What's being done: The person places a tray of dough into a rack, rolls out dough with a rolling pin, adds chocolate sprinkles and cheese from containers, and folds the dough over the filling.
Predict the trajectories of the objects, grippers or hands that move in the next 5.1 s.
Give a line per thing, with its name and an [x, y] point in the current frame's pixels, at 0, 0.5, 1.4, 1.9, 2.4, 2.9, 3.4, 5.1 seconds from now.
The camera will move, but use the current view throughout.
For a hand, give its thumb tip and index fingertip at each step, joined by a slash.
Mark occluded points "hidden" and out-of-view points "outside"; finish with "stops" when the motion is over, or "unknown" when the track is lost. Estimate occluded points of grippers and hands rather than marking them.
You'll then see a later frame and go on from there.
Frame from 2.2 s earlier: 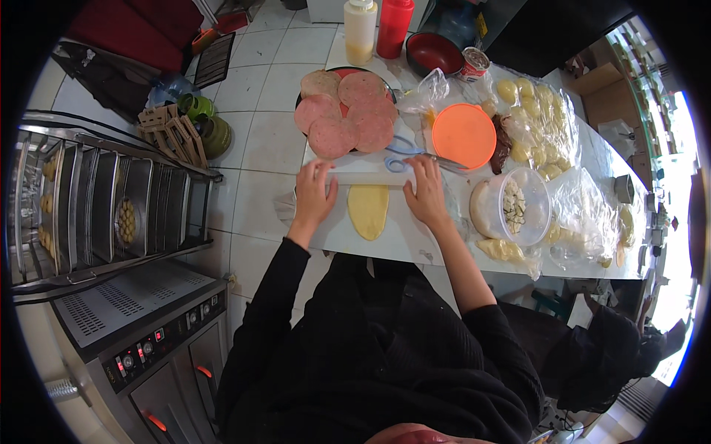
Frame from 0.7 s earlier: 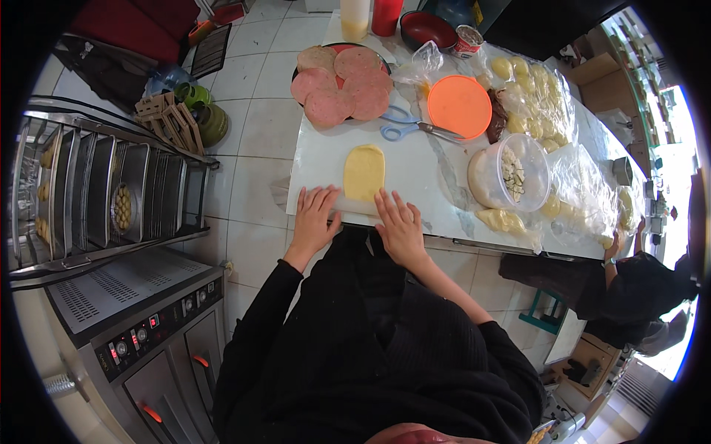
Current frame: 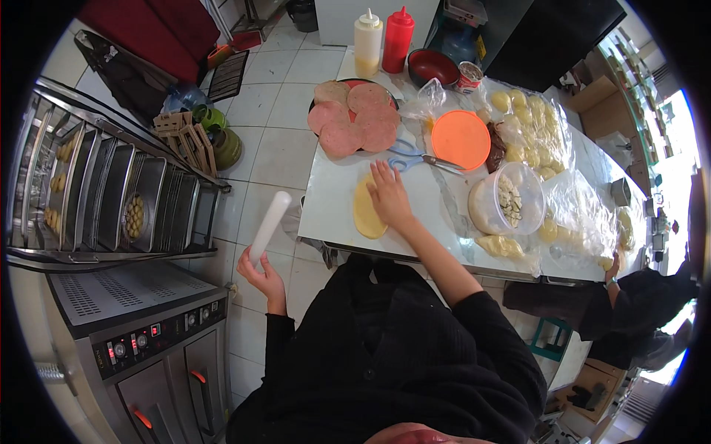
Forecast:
white rolling pin: [269, 226] [257, 214] [444, 229] [433, 163] [476, 177] [406, 239] [292, 211] [266, 334]
left hand: [265, 254]/[253, 247] [264, 238]/[252, 232] [412, 251]/[408, 236] [437, 200]/[430, 200] [492, 212]/[485, 214] [441, 256]/[437, 260] [330, 230]/[332, 233] [303, 334]/[309, 333]
right hand: [366, 190]/[370, 169] [369, 195]/[377, 168] [506, 202]/[487, 199] [539, 208]/[543, 202] [542, 166]/[542, 149] [452, 116]/[446, 85] [420, 101]/[416, 96] [341, 225]/[347, 209]

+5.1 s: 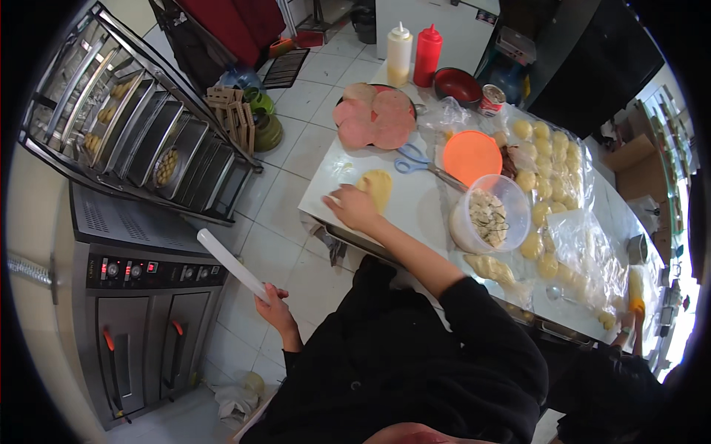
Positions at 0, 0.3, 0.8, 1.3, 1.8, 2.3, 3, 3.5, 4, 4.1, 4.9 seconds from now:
white rolling pin: [234, 266] [233, 199] [305, 130] [338, 126] [414, 131] [437, 175] [467, 151] [459, 161] [229, 239] [216, 248] [241, 278]
clear plastic tub of filling: [489, 215] [489, 215] [489, 215] [489, 215] [489, 215] [489, 215] [496, 219] [495, 229] [283, 278] [267, 275] [304, 240]
round orange lid: [471, 158] [471, 158] [471, 158] [471, 158] [471, 158] [489, 154] [504, 207] [499, 220] [272, 270] [257, 270] [302, 236]
left hand: [267, 278]/[273, 282] [257, 219]/[262, 224] [311, 156]/[307, 161] [343, 154]/[338, 159] [426, 166]/[421, 169] [457, 213]/[453, 214] [480, 193]/[470, 192] [464, 208]/[453, 204] [246, 270]/[244, 268] [232, 271]/[229, 272] [248, 286]/[250, 291]
right hand: [335, 195]/[346, 186] [407, 204]/[423, 186] unknown

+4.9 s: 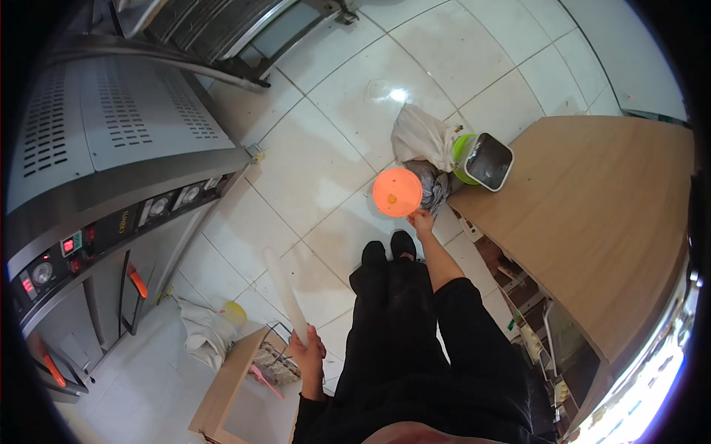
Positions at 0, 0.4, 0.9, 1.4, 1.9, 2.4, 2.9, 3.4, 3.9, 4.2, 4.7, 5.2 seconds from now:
white rolling pin: [287, 295] [481, 411] hidden hidden hidden hidden hidden hidden [639, 385] [658, 359] [655, 356] [651, 361]
yellow dough piece: hidden hidden hidden [654, 335] [654, 335] [662, 293] hidden [629, 373] [632, 365] [641, 363] [639, 359] [646, 358]
clear plastic tub of filling: [396, 196] [403, 214] stops
round orange lid: [397, 192] [406, 212] stops
clear plastic sheet: [661, 321] [661, 321] [661, 321] [652, 293] [658, 291] [637, 273] [664, 321] stops
left hand: [309, 328]/[309, 334] outside unknown
right hand: [409, 211]/[412, 208] [502, 425]/[469, 397] unknown

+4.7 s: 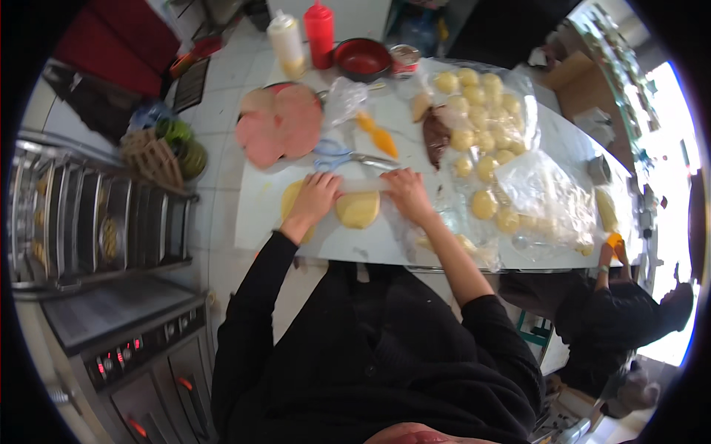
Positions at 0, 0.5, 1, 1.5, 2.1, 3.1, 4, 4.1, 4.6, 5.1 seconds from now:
white rolling pin: [362, 185] [356, 194] [355, 247] [228, 237] [221, 242] [349, 204] [320, 200] [319, 208] [329, 233] [327, 253]
yellow dough piece: [358, 206] [358, 198] [357, 206] [355, 219] [360, 215] [342, 209] [338, 208] [338, 208] [335, 206] [337, 212]
left hand: [340, 193]/[339, 178] [342, 166]/[334, 142] [338, 251]/[334, 232] [238, 269]/[224, 262] [234, 270]/[219, 264] [328, 202]/[320, 175] [290, 149]/[274, 124] [303, 157]/[291, 131] [320, 216]/[310, 191] [302, 255]/[306, 240]
right hand: [388, 193]/[383, 178] [369, 165]/[384, 141] [382, 250]/[380, 223] [354, 202]/[351, 185] [363, 195]/[357, 189] [367, 203]/[375, 174] [356, 208]/[347, 188] [348, 207]/[340, 185] [342, 228]/[347, 200] [355, 255]/[344, 235]

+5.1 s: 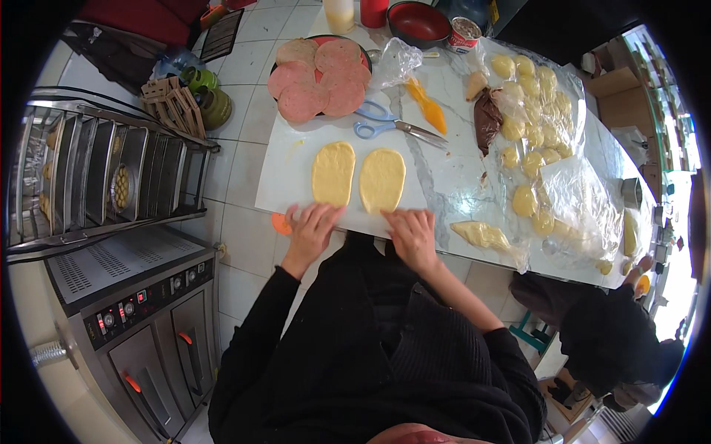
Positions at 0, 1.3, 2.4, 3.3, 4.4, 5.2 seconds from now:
white rolling pin: [361, 223] [359, 173] [449, 183] stops
left hand: [333, 221]/[341, 206] [360, 131]/[346, 101] [393, 185]/[389, 154] [401, 226]/[386, 198] [304, 219]/[311, 203] [251, 238]/[221, 223]
right hand: [392, 230]/[386, 208] [386, 172]/[390, 146] [438, 225]/[456, 209] [389, 183]/[395, 150] [352, 236]/[377, 207] [333, 366]/[330, 359]

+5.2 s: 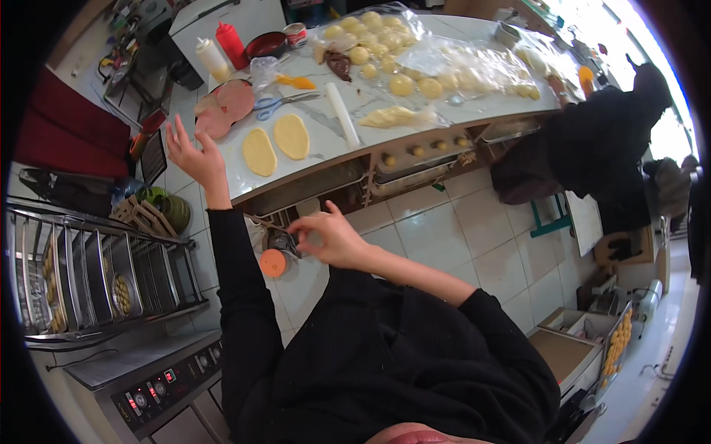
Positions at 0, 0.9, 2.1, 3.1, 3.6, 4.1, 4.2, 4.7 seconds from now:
left hand: [195, 130]/[178, 114] [406, 41]/[405, 34] [619, 230]/[621, 230] [653, 255]/[652, 255] [658, 248]/[657, 249] [662, 247]/[662, 249] [664, 246]/[664, 248] [668, 231]/[668, 232]
right hand: [304, 246]/[296, 237] [366, 137]/[363, 133] [597, 284]/[596, 282] [642, 294]/[641, 293] [654, 274]/[653, 273] [656, 267]/[656, 267] [656, 267]/[656, 267] [655, 259]/[655, 259]

